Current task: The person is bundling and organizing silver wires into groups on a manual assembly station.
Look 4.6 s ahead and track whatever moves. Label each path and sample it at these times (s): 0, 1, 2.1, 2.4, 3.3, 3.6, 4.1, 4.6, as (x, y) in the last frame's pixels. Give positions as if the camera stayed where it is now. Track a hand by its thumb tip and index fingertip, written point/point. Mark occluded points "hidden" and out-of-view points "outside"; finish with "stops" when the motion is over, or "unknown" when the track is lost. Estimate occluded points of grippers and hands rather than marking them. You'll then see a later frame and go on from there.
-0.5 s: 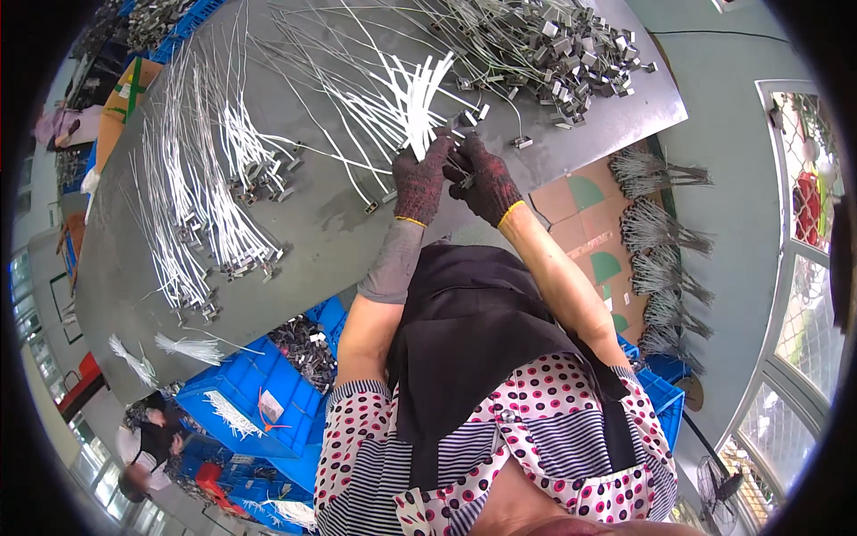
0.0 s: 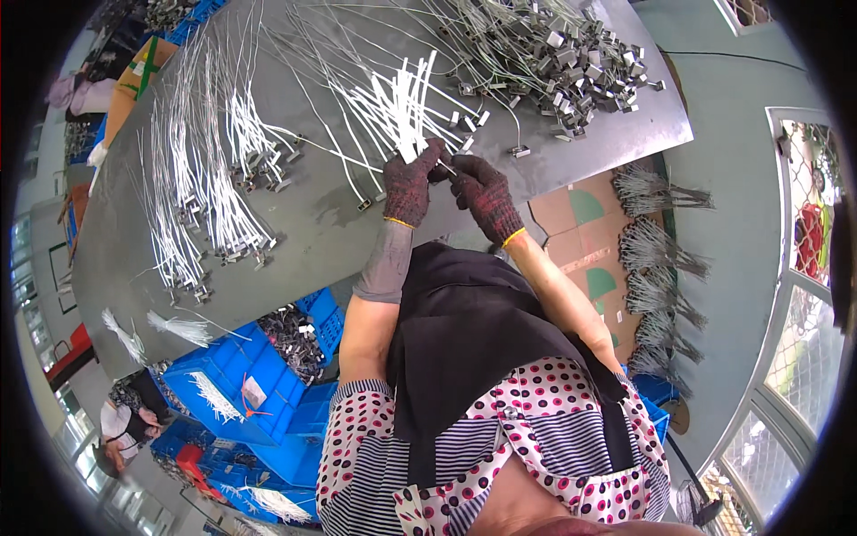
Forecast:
bunch of white sleeves: (407, 114) (397, 103) (456, 93) (414, 93) (480, 122) (432, 113) (413, 150) (499, 156)
silver wire with metal clip: (426, 145) (412, 109) hidden hidden hidden hidden hidden hidden
silver wire with metal clip: (490, 96) (489, 93) (534, 189) (518, 183) (461, 90) (416, 90) hidden hidden
silver wire with metal clip: hidden hidden hidden hidden hidden (460, 60) (484, 98) (537, 210)
left hand: (437, 147)/(443, 148) (400, 140)/(393, 148) (494, 119)/(504, 119) (461, 102)/(475, 99) (504, 158)/(502, 159) (442, 147)/(446, 157) (452, 173)/(459, 162) (531, 183)/(533, 179)
right hand: (459, 178)/(454, 167) (508, 128)/(522, 117) (578, 333)/(574, 335) (576, 326)/(574, 323) (502, 127)/(505, 120) (488, 113)/(503, 103) (526, 150)/(530, 146) (572, 301)/(566, 301)

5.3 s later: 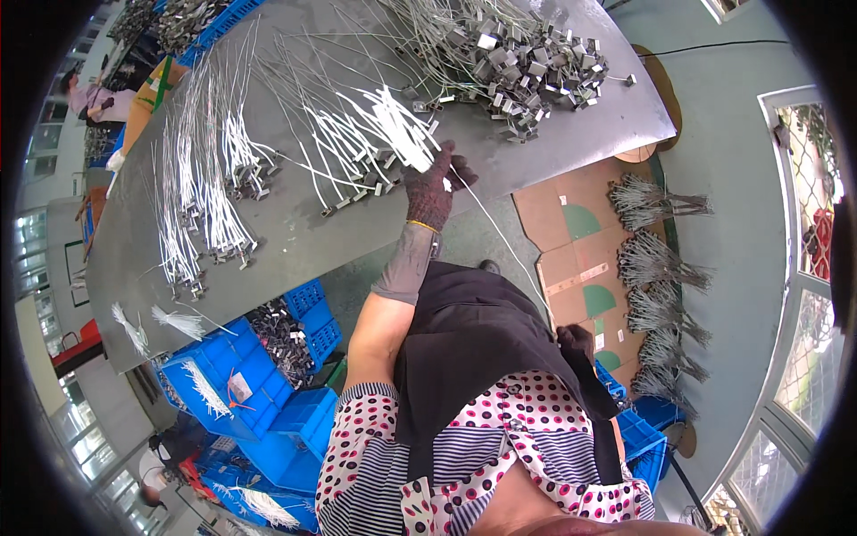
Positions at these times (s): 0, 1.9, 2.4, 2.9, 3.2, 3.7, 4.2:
bunch of white sleeves: (406, 134) (453, 157) (463, 169) (456, 137) (452, 148) (415, 157) (430, 182)
silver wire with metal clip: hidden (464, 106) (442, 114) (455, 118) stops
silver wire with metal clip: hidden hidden hidden (506, 197) (512, 241) (500, 240) (485, 234)
left hand: (447, 150)/(452, 149) (480, 190)/(483, 189) (490, 197)/(493, 199) (494, 158)/(502, 162) (488, 170)/(493, 173) (463, 170)/(469, 168) (470, 211)/(478, 209)
right hand: (561, 331)/(562, 337) (503, 170)/(513, 161) (492, 155)/(491, 149) (526, 284)/(528, 282) (548, 376)/(546, 370) (561, 358)/(559, 357) (539, 297)/(543, 297)

